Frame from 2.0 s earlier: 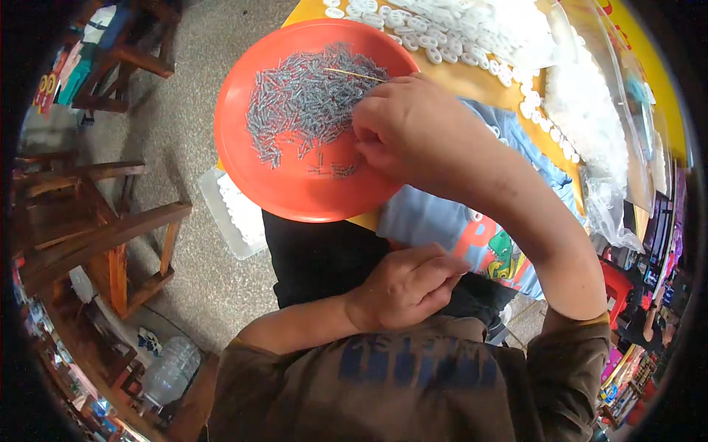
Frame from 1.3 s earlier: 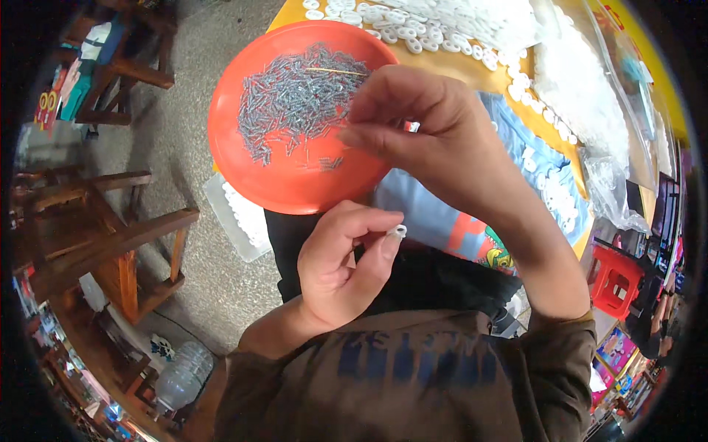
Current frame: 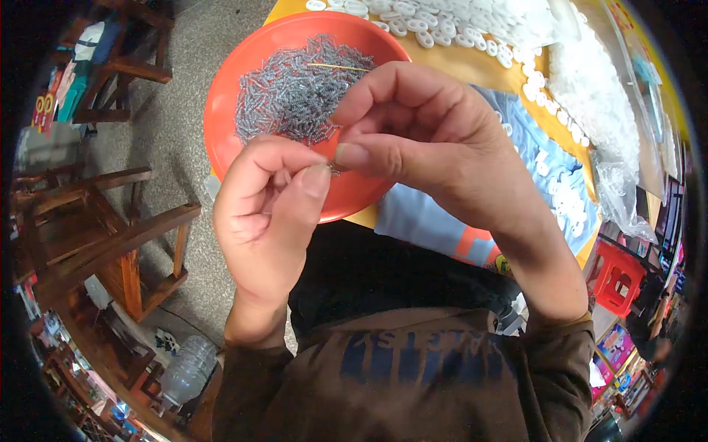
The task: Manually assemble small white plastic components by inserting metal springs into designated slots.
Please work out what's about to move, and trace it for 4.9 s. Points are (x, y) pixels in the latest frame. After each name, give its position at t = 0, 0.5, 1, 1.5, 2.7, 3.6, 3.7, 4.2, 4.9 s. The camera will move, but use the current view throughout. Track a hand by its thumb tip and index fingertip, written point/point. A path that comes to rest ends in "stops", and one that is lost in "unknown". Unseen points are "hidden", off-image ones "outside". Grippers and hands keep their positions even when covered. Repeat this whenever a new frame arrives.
small white two-hole plastic insert: (346, 176) (369, 195) (392, 214) (487, 271) (485, 267) (491, 273) stops
small metal coil spring: (334, 168) (369, 192) (402, 216) (501, 263) (491, 271) (499, 272) (499, 273) (499, 279) (503, 278)
left hand: (321, 172)/(316, 162) (297, 158)/(300, 161) (384, 218)/(377, 212) (481, 272)/(486, 244) (472, 272)/(482, 255) (480, 280)/(490, 262) stops
right hand: (354, 155)/(342, 120) (348, 144)/(341, 110) (415, 231)/(407, 214) (514, 265)/(504, 260) (499, 277)/(501, 271) (501, 281)/(509, 274) stops

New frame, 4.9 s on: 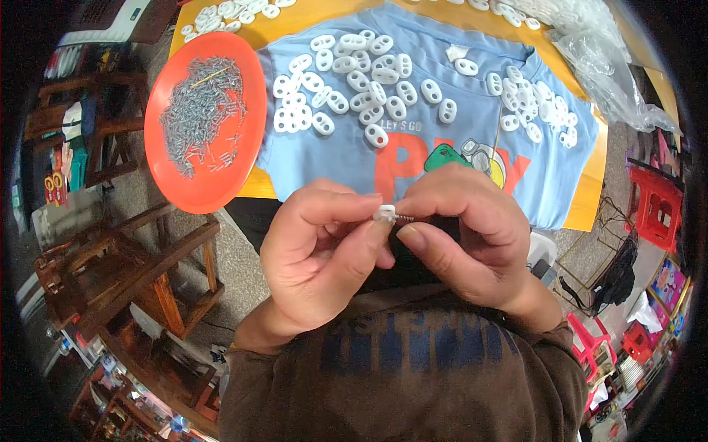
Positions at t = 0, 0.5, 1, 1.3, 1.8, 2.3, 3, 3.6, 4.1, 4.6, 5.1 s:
small white two-hole plastic insert: (385, 214) (370, 215) (388, 198) (393, 205) (438, 229) (444, 227) (450, 228) (455, 233) (450, 240) (452, 240) (459, 248)
small metal coil spring: (404, 219) (384, 218) (400, 205) (407, 213) (456, 226) (458, 222) hidden hidden hidden hidden hidden
white oval two-hole plastic housing: hidden hidden (538, 133) (537, 142) (487, 211) (479, 213) (471, 219) (464, 221) (461, 233) (466, 227) (472, 235)
left hand: (378, 229)/(369, 200) (366, 222)/(360, 204) (380, 206)/(379, 177) (388, 213)/(386, 178) (434, 246)/(439, 203) (439, 244)/(447, 203) (448, 244)/(447, 191) (446, 245)/(447, 191) (444, 251)/(452, 204) (445, 249)/(450, 204) (442, 255)/(450, 210)
right hand: (409, 225)/(408, 215) (407, 233)/(411, 221) (538, 146)/(550, 134) (533, 156)/(547, 138) (510, 211)/(482, 183) (496, 226)/(481, 194) (481, 234)/(487, 208) (485, 238)/(474, 213) (478, 241)/(477, 221) (480, 250)/(476, 217) (474, 273)/(478, 219)

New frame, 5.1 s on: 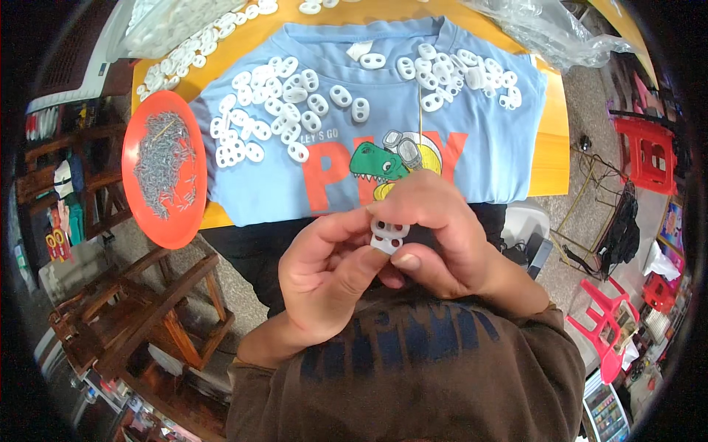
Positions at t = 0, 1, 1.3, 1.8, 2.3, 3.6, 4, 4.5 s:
small white two-hole plastic insert: (385, 242) (380, 252) (383, 247) (353, 251) (236, 265) hidden hidden hidden
white oval two-hole plastic housing: (389, 228) (381, 247) (385, 237) (352, 245) (236, 263) hidden hidden hidden
left hand: (368, 252)/(369, 206) (379, 268)/(366, 238) (378, 266)/(363, 229) (343, 259)/(326, 231) (232, 277)/(226, 273) (426, 119)/(433, 93) (436, 115)/(442, 95) (356, 163)/(354, 138)
right hand: (395, 265)/(379, 211) (402, 265)/(373, 234) (404, 263)/(368, 220) (374, 267)/(360, 214) outside outside outside (357, 317)/(362, 304)

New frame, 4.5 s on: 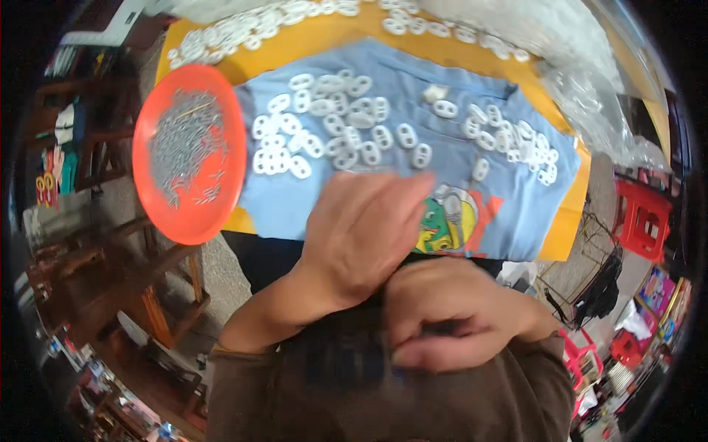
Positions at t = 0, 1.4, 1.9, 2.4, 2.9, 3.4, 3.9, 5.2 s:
small white two-hole plastic insert: hidden hidden (250, 254) (287, 265) (332, 278) (333, 275) (339, 275) (329, 250)
small metal coil spring: hidden hidden (237, 263) (297, 281) (346, 276) (342, 276) (346, 277) hidden
left hand: (410, 207)/(423, 188) (296, 255)/(278, 243) (251, 259)/(235, 238) (303, 274)/(290, 269) (319, 285)/(323, 261) (325, 283)/(319, 263) (327, 282)/(325, 263) (323, 253)/(324, 237)
right hand: (401, 361)/(407, 350) (224, 156)/(217, 150) (249, 261)/(243, 224) (309, 292)/(308, 273) (361, 283)/(356, 274) (356, 281)/(353, 276) (360, 283)/(357, 279) (367, 273)/(372, 273)

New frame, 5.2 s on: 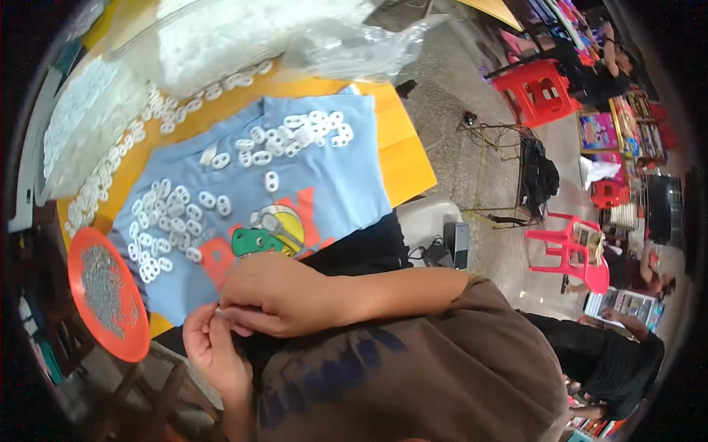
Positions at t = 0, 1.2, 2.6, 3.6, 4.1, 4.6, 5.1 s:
small white two-hole plastic insert: (219, 312) (223, 302) (194, 252) (197, 272) (188, 273) (170, 260) (173, 258)
small metal coil spring: hidden (228, 300) hidden (203, 269) (195, 268) (178, 255) (181, 250)
white oval two-hole plastic housing: (220, 160) (220, 160) (220, 160) (220, 160) (215, 167) (195, 226) (196, 212)
left hand: (217, 316)/(210, 305) (217, 312)/(204, 300) (197, 265)/(194, 261) (195, 281)/(187, 268) (188, 283)/(177, 270) (169, 269)/(148, 253) (172, 266)/(153, 250)
right hand: (235, 312)/(240, 310) (233, 315)/(226, 300) (207, 265)/(212, 260) (240, 170)/(228, 153) (231, 173)/(225, 160) (204, 214)/(184, 205) (203, 205)/(197, 201)

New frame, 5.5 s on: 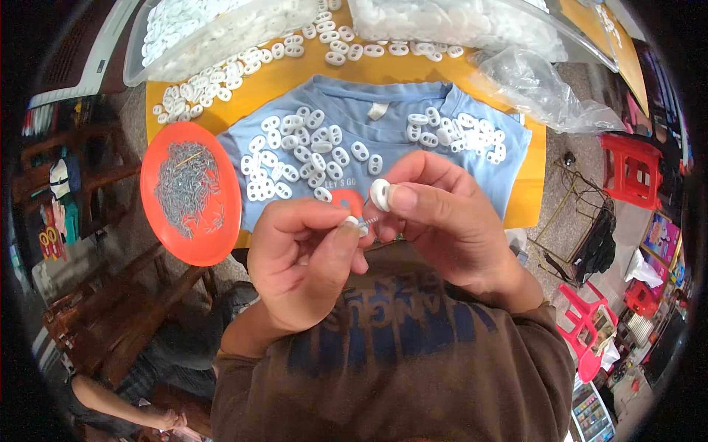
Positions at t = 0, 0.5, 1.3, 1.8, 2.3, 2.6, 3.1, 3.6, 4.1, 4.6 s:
small white two-hole plastic insert: (355, 225) (354, 227) (352, 229) (357, 226) (357, 225) (359, 221) (355, 216) (361, 222) (370, 241) (368, 235)
white oval two-hole plastic housing: (381, 194) (378, 205) (374, 212) (382, 216) (374, 216) (366, 210) (365, 209) (369, 207) (381, 226) (375, 222)
left hand: (349, 233)/(331, 207) (349, 234)/(328, 208) (348, 237)/(328, 211) (348, 228)/(337, 212) (353, 235)/(345, 213) (350, 231)/(344, 207) (346, 228)/(345, 200) (347, 237)/(343, 184) (357, 261)/(355, 215) (360, 252)/(349, 213)
right hand: (399, 190)/(383, 183) (395, 204)/(388, 188) (394, 220)/(374, 198) (393, 213)/(374, 195) (390, 212)/(365, 195) (381, 214)/(364, 190) (379, 212)/(372, 193) (375, 236)/(361, 184) (378, 258)/(366, 206) (393, 237)/(369, 197)

